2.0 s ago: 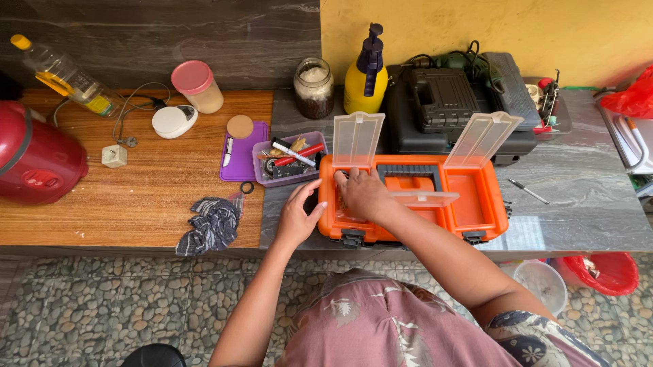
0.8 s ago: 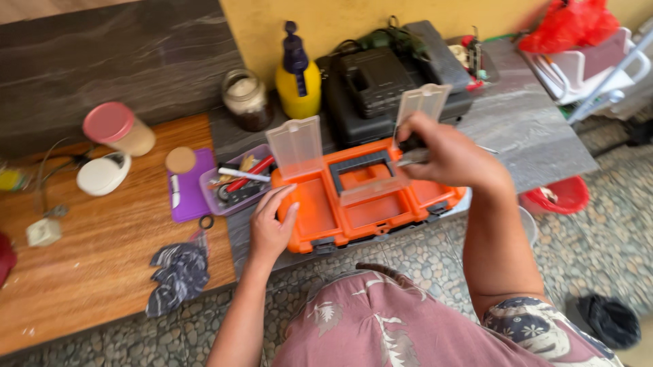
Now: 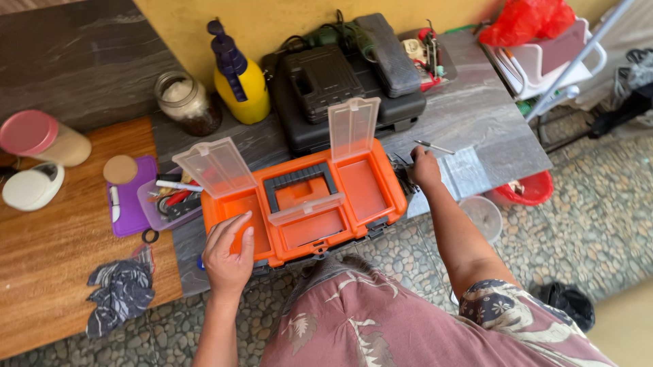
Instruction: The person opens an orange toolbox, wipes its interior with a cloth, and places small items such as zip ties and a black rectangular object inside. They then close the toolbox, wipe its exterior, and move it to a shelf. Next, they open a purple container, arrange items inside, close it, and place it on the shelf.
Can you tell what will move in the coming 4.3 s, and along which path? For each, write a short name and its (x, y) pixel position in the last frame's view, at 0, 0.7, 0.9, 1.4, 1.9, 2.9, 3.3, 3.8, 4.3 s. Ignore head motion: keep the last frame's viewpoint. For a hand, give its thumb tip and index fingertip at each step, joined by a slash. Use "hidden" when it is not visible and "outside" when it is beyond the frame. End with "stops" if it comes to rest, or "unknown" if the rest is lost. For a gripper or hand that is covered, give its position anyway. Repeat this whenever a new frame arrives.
dark striped cloth: (119, 294) (119, 294) (119, 294) (90, 296) (158, 272) (216, 254) (239, 255) (246, 300) (281, 252)
left hand: (251, 227)/(247, 213) (165, 258)/(163, 251) (151, 270)/(137, 268) (120, 284)/(103, 287) (164, 319)/(178, 303) (194, 230)/(187, 205) (198, 220)/(193, 188) (207, 217)/(195, 186) (222, 217)/(196, 184)
right hand: (412, 166)/(414, 153) (400, 144)/(393, 145) (332, 180)/(325, 187) (231, 259)/(215, 266) (170, 319)/(147, 303) (214, 218)/(197, 209) (232, 224)/(222, 214) (271, 304)/(250, 294) (310, 263)/(286, 252)

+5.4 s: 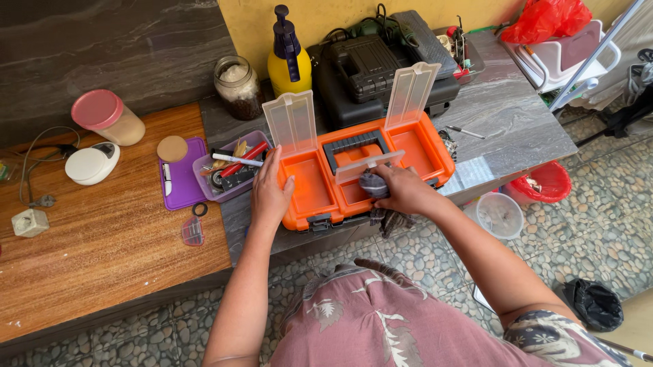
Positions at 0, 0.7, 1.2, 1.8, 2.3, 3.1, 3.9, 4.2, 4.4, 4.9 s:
dark striped cloth: (382, 196) (403, 134) (476, 166) (423, 164) (357, 152) (421, 167) (417, 167) (463, 138) (436, 114) (495, 173)
right hand: (376, 206)/(370, 172) (403, 153)/(398, 137) (474, 150)/(462, 138) (427, 170)/(412, 155) (345, 156)/(322, 141) (441, 173)/(415, 168) (433, 174)/(412, 162) (463, 120)/(460, 106) (426, 116)/(424, 103) (497, 166)/(484, 152)

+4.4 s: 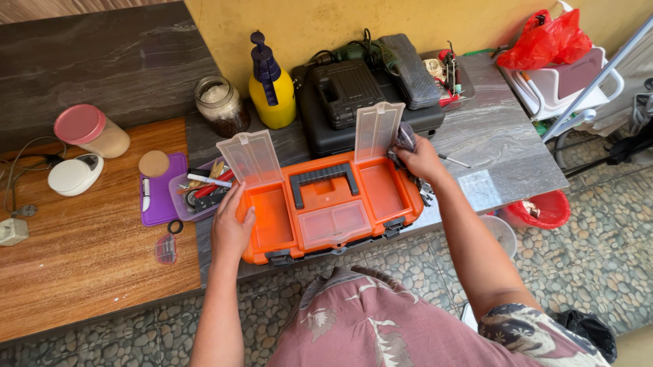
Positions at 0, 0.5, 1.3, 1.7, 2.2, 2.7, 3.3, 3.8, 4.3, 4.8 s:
dark striped cloth: (406, 148) (460, 214) (342, 172) (367, 150) (306, 185) (365, 183) (302, 199) (428, 189) (385, 179) (367, 147)
left hand: (253, 211)/(241, 182) (251, 210)/(241, 182) (251, 210)/(241, 184) (252, 211)/(241, 185) (250, 216)/(243, 199) (249, 211)/(239, 189) (251, 211)/(246, 200) (311, 184)/(312, 168) (325, 183)/(322, 169) (326, 179)/(317, 166)
right hand: (396, 149)/(395, 135) (462, 207)/(451, 191) (340, 164)/(330, 145) (371, 158)/(369, 143) (255, 167)/(250, 169) (347, 167)/(335, 153) (323, 227)/(295, 217) (428, 142)/(425, 135) (364, 152)/(359, 131) (349, 131)/(348, 114)

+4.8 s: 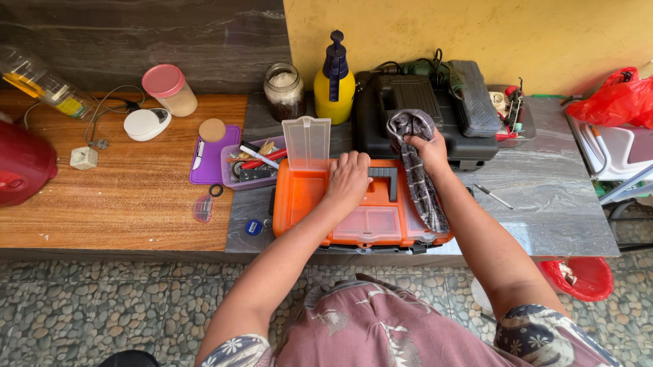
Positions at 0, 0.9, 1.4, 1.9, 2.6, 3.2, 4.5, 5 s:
orange toolbox: (363, 204) (367, 201) (369, 204) (368, 199) (371, 199) (368, 199) (367, 199) (379, 195)
dark striped cloth: (418, 158) (424, 202) (436, 176) (437, 241) (399, 200) (439, 207) (471, 244) (432, 237)
left hand: (372, 178)/(367, 163) (353, 208)/(360, 200) (355, 180)/(358, 167) (359, 200)/(362, 181) (354, 243)/(346, 218) (354, 229)/(346, 214) (350, 203)/(352, 193) (377, 210)/(378, 193)
right hand: (405, 139)/(409, 123) (422, 188)/(408, 177) (441, 175)/(442, 152) (464, 259)/(439, 251) (409, 223)/(395, 202) (450, 212)/(442, 190) (459, 203)/(453, 187) (434, 256)/(426, 239)

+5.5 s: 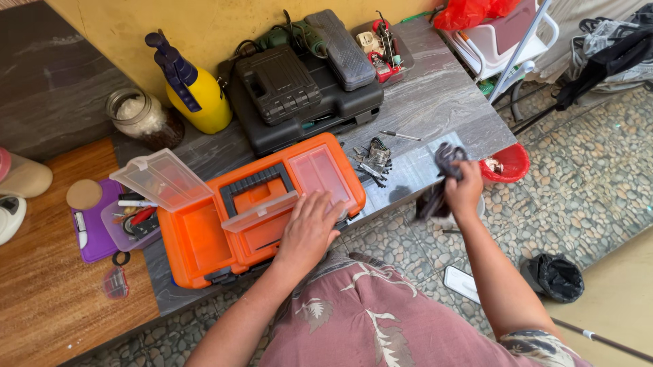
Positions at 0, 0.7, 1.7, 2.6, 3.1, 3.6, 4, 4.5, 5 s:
dark striped cloth: (444, 178) (431, 161) stops
small clear bag of screws: (377, 155) (377, 155) (377, 155) (377, 155) (377, 155) (376, 155) (375, 159) (395, 141) (276, 219)
left hand: (338, 231)/(342, 203) (338, 227)/(340, 201) (300, 131)/(298, 96) (261, 254)/(229, 214) (246, 261)/(216, 233) (244, 266)/(213, 238) (235, 277)/(210, 249) (211, 273)/(182, 251) (142, 199)/(129, 177)
right hand: (455, 178)/(453, 166) (399, 173)/(400, 154) (383, 173)/(380, 163) (379, 168)/(386, 150) (369, 181)/(370, 165) (373, 177)/(374, 171) (382, 158)/(384, 158) (409, 129)/(411, 129) (287, 196)/(277, 198)

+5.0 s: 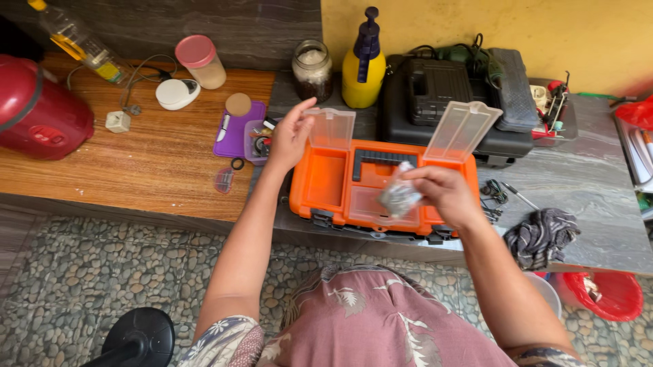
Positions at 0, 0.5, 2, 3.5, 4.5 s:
orange toolbox: (384, 189) (379, 183) (378, 183) (411, 175) (411, 175)
small clear bag of screws: (399, 194) (315, 170) (326, 163) (365, 152) (365, 152)
left hand: (313, 121)/(312, 100) (297, 144)/(292, 121) (321, 176)/(326, 153) (413, 185)/(418, 171) (416, 183)/(419, 171)
right hand: (417, 181)/(408, 178) (323, 183)/(315, 179) (332, 179)/(341, 161) (487, 227)/(505, 200) (494, 215)/(495, 215)

